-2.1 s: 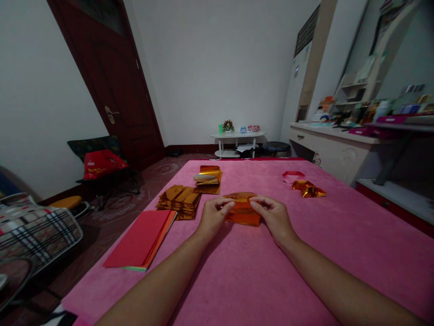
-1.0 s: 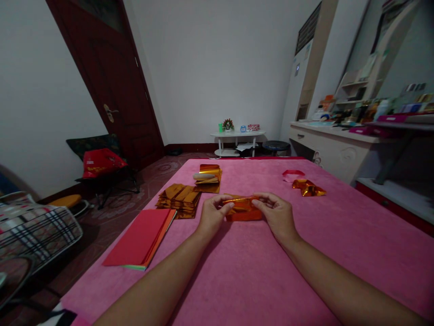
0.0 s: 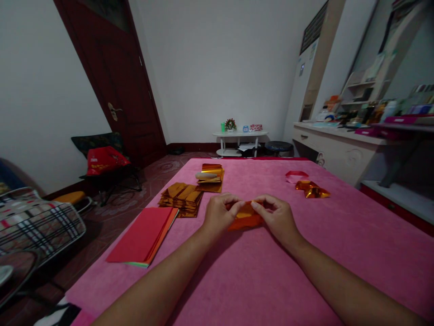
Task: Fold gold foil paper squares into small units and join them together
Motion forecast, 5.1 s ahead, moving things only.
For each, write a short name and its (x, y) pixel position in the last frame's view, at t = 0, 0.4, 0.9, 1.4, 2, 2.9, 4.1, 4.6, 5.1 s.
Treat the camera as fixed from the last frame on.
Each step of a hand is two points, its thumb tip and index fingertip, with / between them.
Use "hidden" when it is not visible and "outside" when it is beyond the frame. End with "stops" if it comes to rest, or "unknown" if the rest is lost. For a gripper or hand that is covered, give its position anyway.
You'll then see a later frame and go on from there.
gold foil paper sheet with white back: (245, 217) (248, 217) (251, 216) (244, 209) (246, 225) (242, 195) (232, 214) stops
left hand: (244, 202)/(246, 205) (243, 201)/(244, 205) (242, 203)/(242, 208) (234, 198)/(235, 202) (246, 204)/(240, 206) (236, 192)/(244, 203) (227, 211)/(225, 196) (230, 232)/(239, 229) (234, 230)/(242, 228)
right hand: (254, 203)/(253, 205) (253, 202)/(250, 205) (258, 202)/(260, 209) (260, 199)/(256, 196) (254, 206)/(253, 216) (262, 206)/(254, 202) (248, 221)/(240, 222) (247, 222)/(239, 224) (249, 227)/(240, 225)

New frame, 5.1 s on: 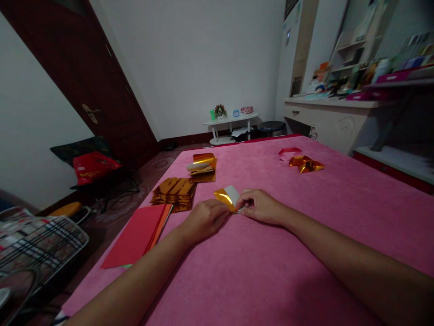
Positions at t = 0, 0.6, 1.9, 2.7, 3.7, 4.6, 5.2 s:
gold foil paper sheet with white back: (228, 198) (228, 200) (229, 207) (229, 206) (230, 205) (228, 205) (225, 195)
left hand: (230, 216)/(238, 213) (226, 211)/(235, 210) (234, 217)/(232, 221) (232, 214)/(226, 220) (235, 215)/(227, 216) (230, 220)/(225, 219) (227, 209)/(218, 216)
right hand: (246, 210)/(237, 210) (245, 210)/(239, 211) (247, 213)/(242, 213) (246, 213)/(242, 214) (236, 216)/(239, 204) (235, 217)/(233, 203) (231, 204)/(229, 194)

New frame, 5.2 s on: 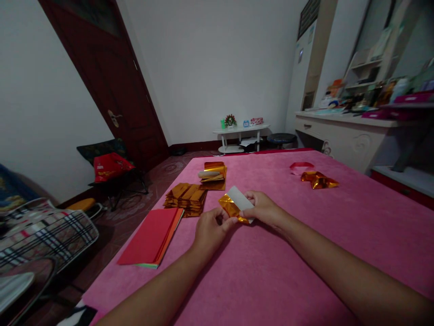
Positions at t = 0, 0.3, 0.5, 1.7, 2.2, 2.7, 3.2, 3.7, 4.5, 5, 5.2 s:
gold foil paper sheet with white back: (236, 205) (232, 201) (233, 202) (237, 220) (242, 215) (244, 197) (240, 202) (219, 194) (224, 201) (223, 202) (227, 212)
left hand: (238, 219)/(228, 225) (233, 210)/(231, 220) (233, 210)/(228, 223) (224, 213)/(225, 212) (226, 211)/(228, 213) (234, 214)/(232, 209) (226, 206)/(228, 215) (220, 206)/(221, 209) (230, 214)/(232, 215) (224, 206)/(223, 214) (220, 204)/(221, 211)
right hand: (242, 215)/(240, 204) (234, 213)/(235, 199) (234, 211)/(235, 197) (241, 210)/(240, 212) (238, 213)/(236, 211) (236, 205)/(235, 203) (241, 197)/(237, 198) (227, 200)/(229, 191) (226, 199)/(226, 186) (224, 213)/(218, 191) (235, 221)/(215, 194)

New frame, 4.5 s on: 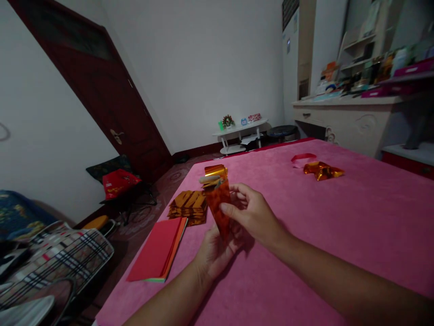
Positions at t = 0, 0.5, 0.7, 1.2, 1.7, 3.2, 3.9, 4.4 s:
gold foil paper sheet with white back: (221, 206) (220, 208) (224, 219) (232, 209) (238, 209) (235, 208) (238, 213) (233, 214)
left hand: (230, 220)/(233, 220) (222, 212)/(223, 219) (218, 210)/(220, 216) (213, 212)/(216, 215) (224, 222)/(227, 224) (217, 215)/(222, 212) (223, 215)/(226, 215) (219, 212)/(220, 214)
right hand: (221, 205)/(221, 191) (218, 221)/(212, 198) (227, 229)/(208, 202) (237, 210)/(232, 200) (243, 196)/(242, 200) (241, 209)/(232, 204) (236, 211)/(232, 213) (242, 203)/(240, 206)

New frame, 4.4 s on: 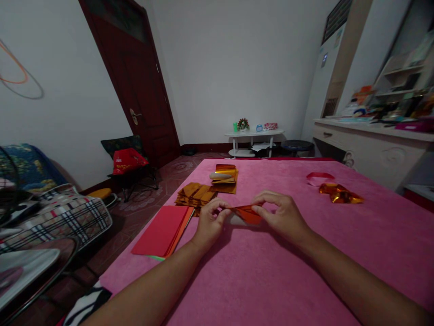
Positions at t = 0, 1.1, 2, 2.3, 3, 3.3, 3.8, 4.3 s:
gold foil paper sheet with white back: (244, 216) (243, 218) (239, 227) (220, 217) (230, 212) (236, 211) (252, 234) (239, 197)
left hand: (230, 210)/(230, 212) (232, 209)/(231, 206) (230, 204)/(232, 213) (231, 207)/(232, 213) (247, 224)/(252, 228) (244, 215)/(247, 219) (243, 216)/(246, 210) (218, 196)/(235, 206)
right hand: (256, 206)/(253, 209) (253, 207)/(252, 207) (240, 220)/(242, 221) (244, 206)/(240, 209) (247, 204)/(245, 209) (250, 209)/(247, 207) (251, 208)/(250, 208) (261, 198)/(256, 196)

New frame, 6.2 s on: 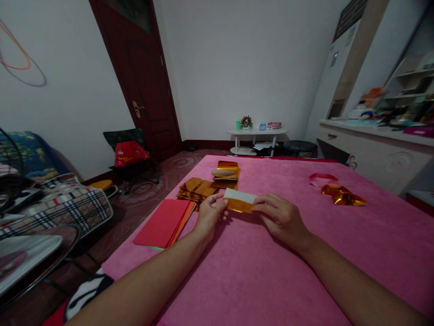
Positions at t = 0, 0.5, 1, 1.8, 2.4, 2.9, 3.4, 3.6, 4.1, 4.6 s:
gold foil paper sheet with white back: (239, 201) (239, 204) (240, 200) (244, 205) (242, 204) (242, 200) (248, 209) (242, 206) (243, 221) (243, 215)
left hand: (229, 199)/(226, 196) (227, 197)/(230, 200) (231, 200)/(231, 203) (239, 207)/(239, 211) (234, 201)/(235, 210) (236, 204)/(236, 203) (232, 201)/(237, 205) (234, 205)/(231, 199) (235, 205)/(230, 194) (240, 210)/(232, 196)
right hand: (261, 211)/(252, 211) (260, 210)/(253, 210) (268, 210)/(254, 203) (260, 202)/(258, 196) (255, 209)/(251, 206) (263, 210)/(251, 205) (258, 203)/(258, 204) (258, 203)/(260, 204) (252, 207)/(254, 196) (253, 202)/(253, 203)

